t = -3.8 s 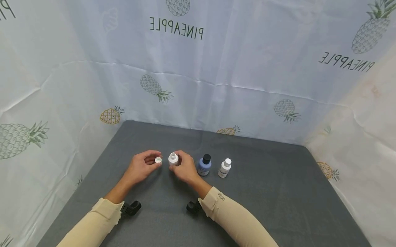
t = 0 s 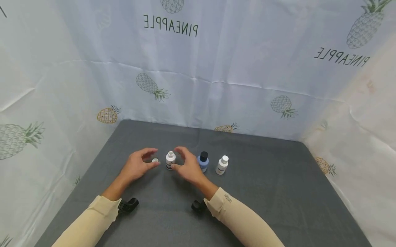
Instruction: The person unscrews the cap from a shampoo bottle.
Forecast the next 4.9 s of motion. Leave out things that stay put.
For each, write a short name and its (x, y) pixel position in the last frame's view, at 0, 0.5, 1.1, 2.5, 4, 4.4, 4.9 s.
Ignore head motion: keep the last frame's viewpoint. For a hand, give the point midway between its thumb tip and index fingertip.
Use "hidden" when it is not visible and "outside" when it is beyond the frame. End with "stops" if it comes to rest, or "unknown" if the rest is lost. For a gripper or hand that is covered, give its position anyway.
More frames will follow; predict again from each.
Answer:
left hand: (156, 157) (168, 156) (183, 156) (203, 159) (207, 155) stops
right hand: (172, 158) (178, 159) (193, 158) (202, 160) (199, 163) stops

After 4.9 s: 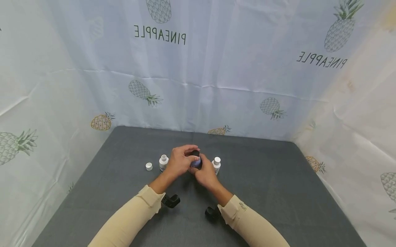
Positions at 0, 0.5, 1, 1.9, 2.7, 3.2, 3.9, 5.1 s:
blue shampoo bottle: (197, 163) (197, 161) (199, 159) (201, 155) (204, 153) stops
black bottle cap: (195, 154) (195, 151) (198, 148) (200, 143) (200, 141) (199, 143) stops
left hand: (198, 154) (199, 150) (201, 147) (205, 143) stops
right hand: (191, 163) (191, 160) (193, 157) (195, 154) (200, 150) (200, 151) (200, 153) (201, 155)

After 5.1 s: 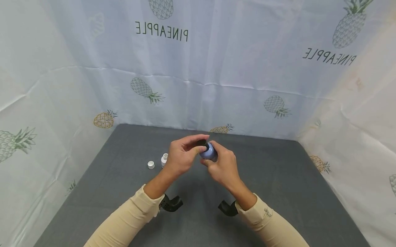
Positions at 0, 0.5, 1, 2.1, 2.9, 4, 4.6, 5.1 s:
left hand: (207, 143) (206, 147) (205, 147) (206, 151) (209, 149) (208, 151) (209, 150) (209, 154)

